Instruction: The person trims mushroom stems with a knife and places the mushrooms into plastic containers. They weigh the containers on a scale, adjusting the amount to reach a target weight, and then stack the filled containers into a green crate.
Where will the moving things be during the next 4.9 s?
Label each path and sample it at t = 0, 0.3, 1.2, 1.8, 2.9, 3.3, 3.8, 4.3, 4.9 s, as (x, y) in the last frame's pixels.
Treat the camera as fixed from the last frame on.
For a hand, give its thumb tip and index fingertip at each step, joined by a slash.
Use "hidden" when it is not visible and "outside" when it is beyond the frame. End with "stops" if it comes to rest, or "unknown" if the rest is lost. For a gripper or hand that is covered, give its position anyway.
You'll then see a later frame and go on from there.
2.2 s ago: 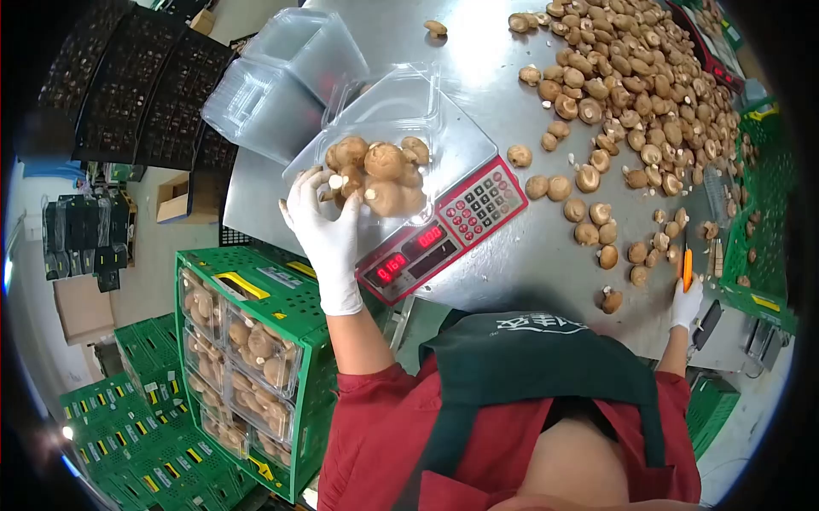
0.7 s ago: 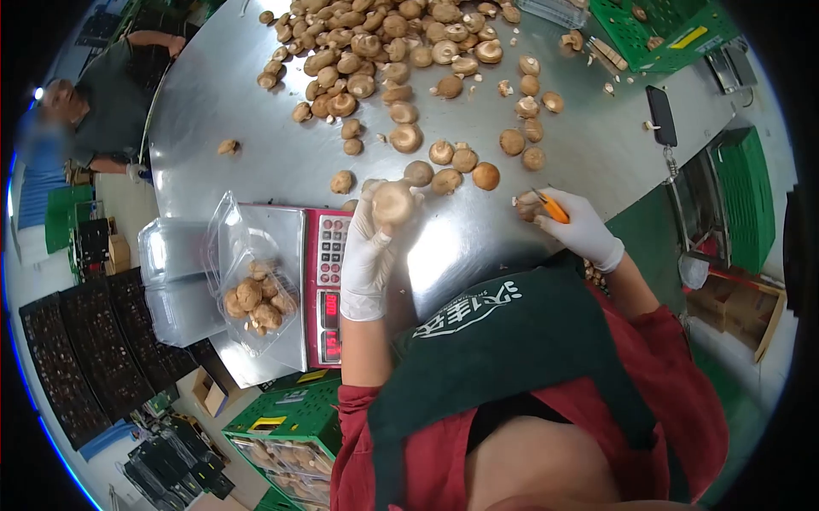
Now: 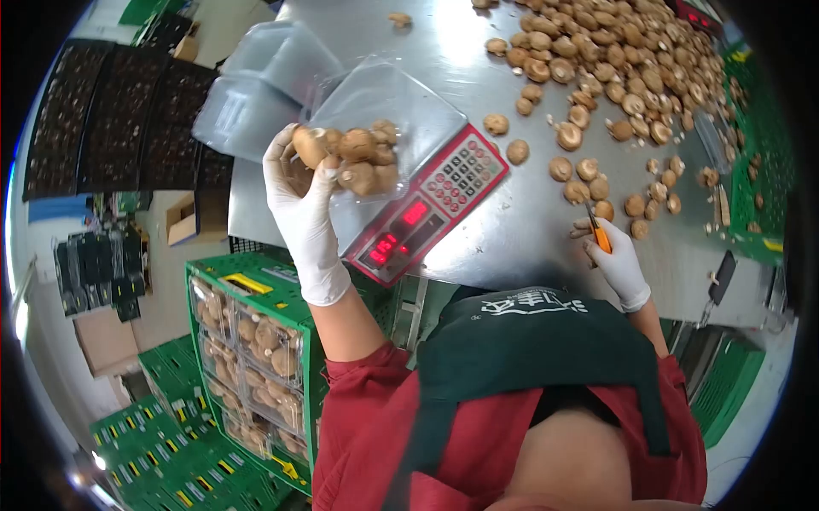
orange utility knife: (599, 234) (588, 219) (557, 203) (661, 237) (665, 215) (677, 239) (619, 274) (653, 289) (625, 260)
round brown mushroom: (308, 146) (317, 163) (336, 141) stops
wide brown mushroom: hidden hidden hidden hidden (649, 198) (663, 223) (621, 257) (650, 254) (611, 228)
dark brown mushroom: (561, 169) (561, 169) (561, 169) (561, 169) (561, 169) (542, 171) (552, 174) (562, 198) (545, 175)
left hand: (344, 156)/(301, 127) (337, 169)/(291, 152) (269, 181)/(263, 165) (315, 164)/(296, 146) (554, 186)/(563, 147) (543, 172)/(551, 140) (563, 197)/(586, 172) (587, 217)/(602, 183) (610, 251)/(614, 212)
right hand: (588, 244)/(579, 227) (576, 228)/(567, 210) (548, 219)/(538, 201) (655, 225)/(648, 204) (648, 206)/(647, 189) (667, 224)/(661, 210) (610, 275)/(626, 250) (660, 264)/(641, 260) (622, 261)/(627, 249)

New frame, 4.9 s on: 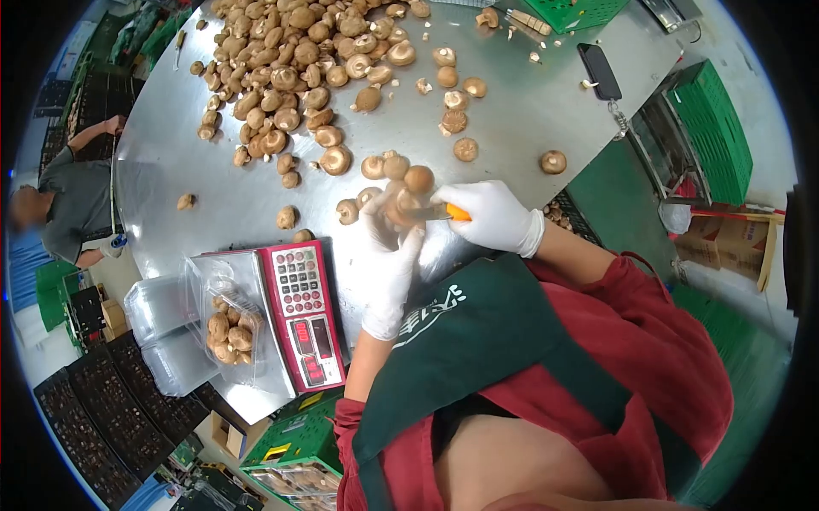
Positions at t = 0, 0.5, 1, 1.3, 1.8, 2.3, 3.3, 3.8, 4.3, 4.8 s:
orange utility knife: (449, 212) (452, 188) (436, 167) (424, 176) (396, 190) (262, 303) (239, 264) (279, 269) (259, 468) (272, 351)
clear plastic clamshell container: (228, 318) (228, 318) (228, 318) (228, 318) (228, 318) (228, 318) (224, 317) (252, 322) (311, 493) outside
round brown mushroom: (218, 327) (218, 327) (218, 327) (218, 327) (218, 327) (218, 327) (216, 333) (246, 340) outside outside
wide brown mushroom: (403, 211) (387, 214) (356, 263) (227, 353) (235, 369) (235, 369) (235, 349) (270, 351) (354, 501) hidden
left hand: (422, 228)/(393, 195) (390, 226)/(375, 199) (322, 277)/(369, 243) (243, 354)/(215, 361) (234, 386)/(220, 391) (187, 377)/(181, 378) (246, 370)/(219, 359) (281, 382)/(248, 379) outside/(299, 508) outside
right hand: (446, 218)/(440, 203) (447, 197)/(437, 182) (432, 176)/(419, 158) (418, 184)/(400, 171) (393, 197)/(371, 187) (246, 318)/(254, 318) (226, 290)/(223, 275) (271, 289)/(253, 275) (274, 479)/(256, 467) (258, 366)/(251, 356)

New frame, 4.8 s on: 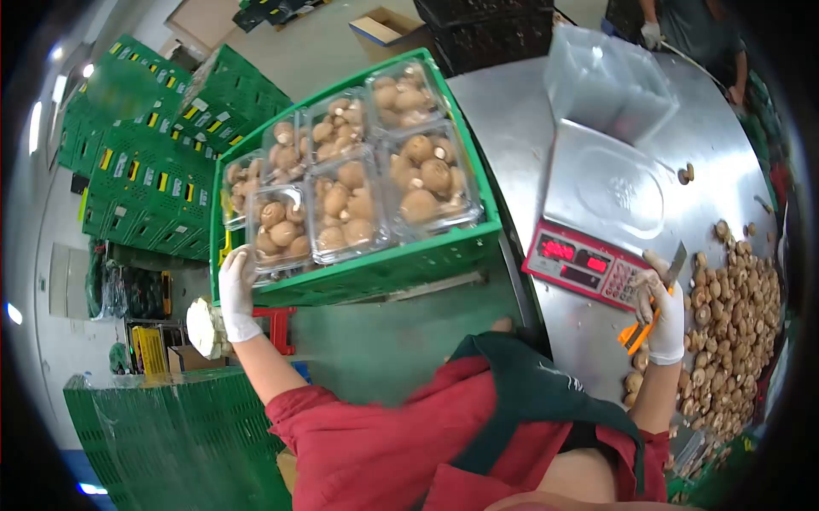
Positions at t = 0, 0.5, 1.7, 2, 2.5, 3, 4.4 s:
orange utility knife: (657, 301) (666, 397) (720, 351) (723, 357) (734, 380) (723, 316) (691, 374)
handful of brown mushrooms: hidden hidden (679, 303) (679, 303) (701, 292) (665, 291) (674, 313)
left hand: (239, 254)/(247, 247) (598, 69)/(605, 48) (682, 261)/(692, 228) (691, 321)/(710, 313) (720, 323)/(725, 311) (697, 293)/(695, 304) (698, 331)/(700, 326)
right hand: (653, 275)/(646, 252) (673, 379)/(673, 365) (718, 343)/(729, 340) (731, 343)/(730, 328) (758, 359)/(752, 347) (721, 316)/(723, 311) (688, 377)/(704, 367)

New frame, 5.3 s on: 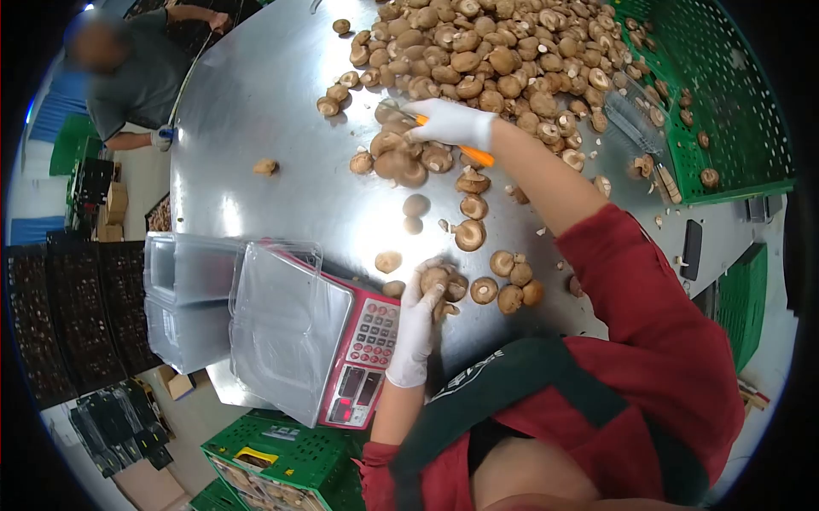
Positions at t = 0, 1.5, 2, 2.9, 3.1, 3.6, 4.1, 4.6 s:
orange utility knife: (433, 130) (452, 302) (488, 212) (460, 304) (450, 317) (464, 307) (465, 313) (471, 152)
handful of brown mushrooms: (438, 286) (418, 303) (423, 314) (347, 328) (388, 305) (389, 301) (396, 306) (245, 375)
left hand: (443, 282)/(441, 261) (400, 315)/(424, 295) (438, 335)/(438, 305) (302, 338)/(344, 313) (352, 310)/(386, 287) (360, 317)/(387, 291) (385, 323)/(402, 295) (250, 380)/(229, 363)
right hand: (408, 132)/(392, 115) (457, 301)/(418, 262) (505, 232)/(490, 188) (445, 308)/(423, 291) (428, 333)/(413, 296) (438, 329)/(424, 293) (432, 334)/(427, 292) (467, 158)/(456, 138)

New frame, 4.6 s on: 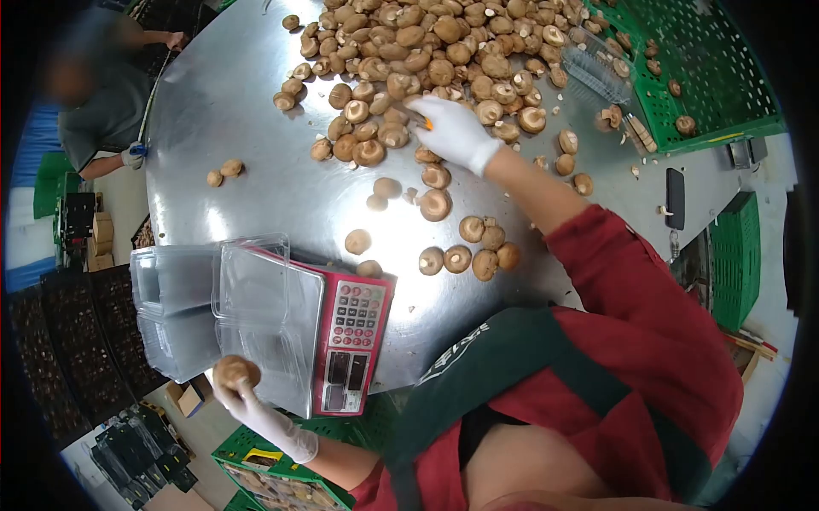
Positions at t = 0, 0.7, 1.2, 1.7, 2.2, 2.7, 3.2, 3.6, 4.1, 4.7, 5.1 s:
orange utility knife: (422, 121) (481, 176) (516, 220) (536, 244) (562, 265) (536, 269) (524, 292) (506, 295) (604, 288) (586, 271) (472, 241)
handful of brown mushrooms: (235, 373) (261, 356) stops
handful of brown mushrooms: hidden hidden hidden hidden (456, 134) (442, 215) (383, 266) (345, 327) (457, 270) (424, 243) (381, 277)
left hand: (237, 375)/(217, 363) (379, 154)/(367, 131) (465, 222)/(441, 187) (485, 246)/(473, 205) (458, 147)/(455, 119) (420, 192)/(448, 174) (347, 238)/(407, 226) (301, 299)/(348, 313) (478, 274)/(473, 267) (421, 237)/(417, 200) (352, 266)/(387, 239)
right hand: (419, 128)/(406, 111) (474, 190)/(465, 164) (486, 222)/(476, 196) (511, 246)/(508, 217) (544, 271)/(529, 260) (513, 278)/(501, 264) (505, 303)/(494, 295) (481, 309)/(470, 294) (580, 303)/(577, 281) (573, 280)/(571, 256) (457, 256)/(446, 228)

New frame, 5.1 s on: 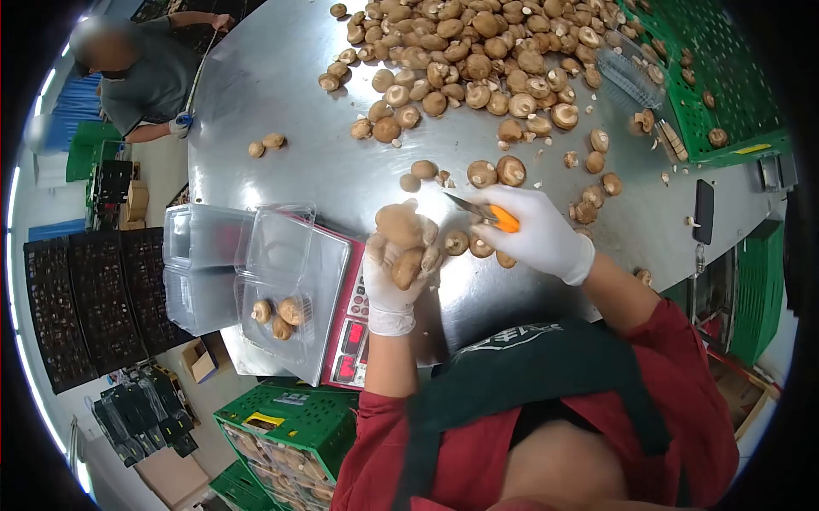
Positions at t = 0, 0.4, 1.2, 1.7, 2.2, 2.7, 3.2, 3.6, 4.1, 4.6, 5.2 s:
orange utility knife: (493, 215) (462, 200) (526, 191) (532, 178) (537, 181) (472, 120) (490, 172) (516, 180) (524, 182) (432, 227) (524, 183)
handful of brown mushrooms: (403, 243) (405, 248) (243, 308) hidden hidden hidden hidden hidden hidden hidden hidden
small brown mushroom: (274, 141) (274, 141) (274, 141) (274, 139) (301, 100) (405, 110) (447, 118) (470, 155) hidden hidden hidden
small brown mushroom: (256, 149) (256, 149) (256, 149) (264, 129) (277, 97) (349, 112) (335, 178) (313, 221) (244, 305) (309, 252) (248, 311)
left hand: (377, 228)/(413, 208) (388, 229)/(418, 215) (235, 280)/(215, 271) (284, 149)/(267, 133) (253, 89)/(287, 81) (302, 99)/(373, 89) (295, 173)/(348, 151) (269, 219)/(328, 192) (250, 312)/(232, 294) (286, 268)/(310, 230) (255, 320)/(234, 301)
right hand: (478, 228)/(469, 200) (447, 225)/(438, 193) (515, 203)/(515, 181) (519, 192)/(518, 172) (524, 192)/(523, 170) (441, 147)/(445, 81) (470, 99)/(447, 130) (482, 148)/(467, 156) (511, 189)/(511, 165) (445, 228)/(402, 195) (519, 186)/(505, 159)

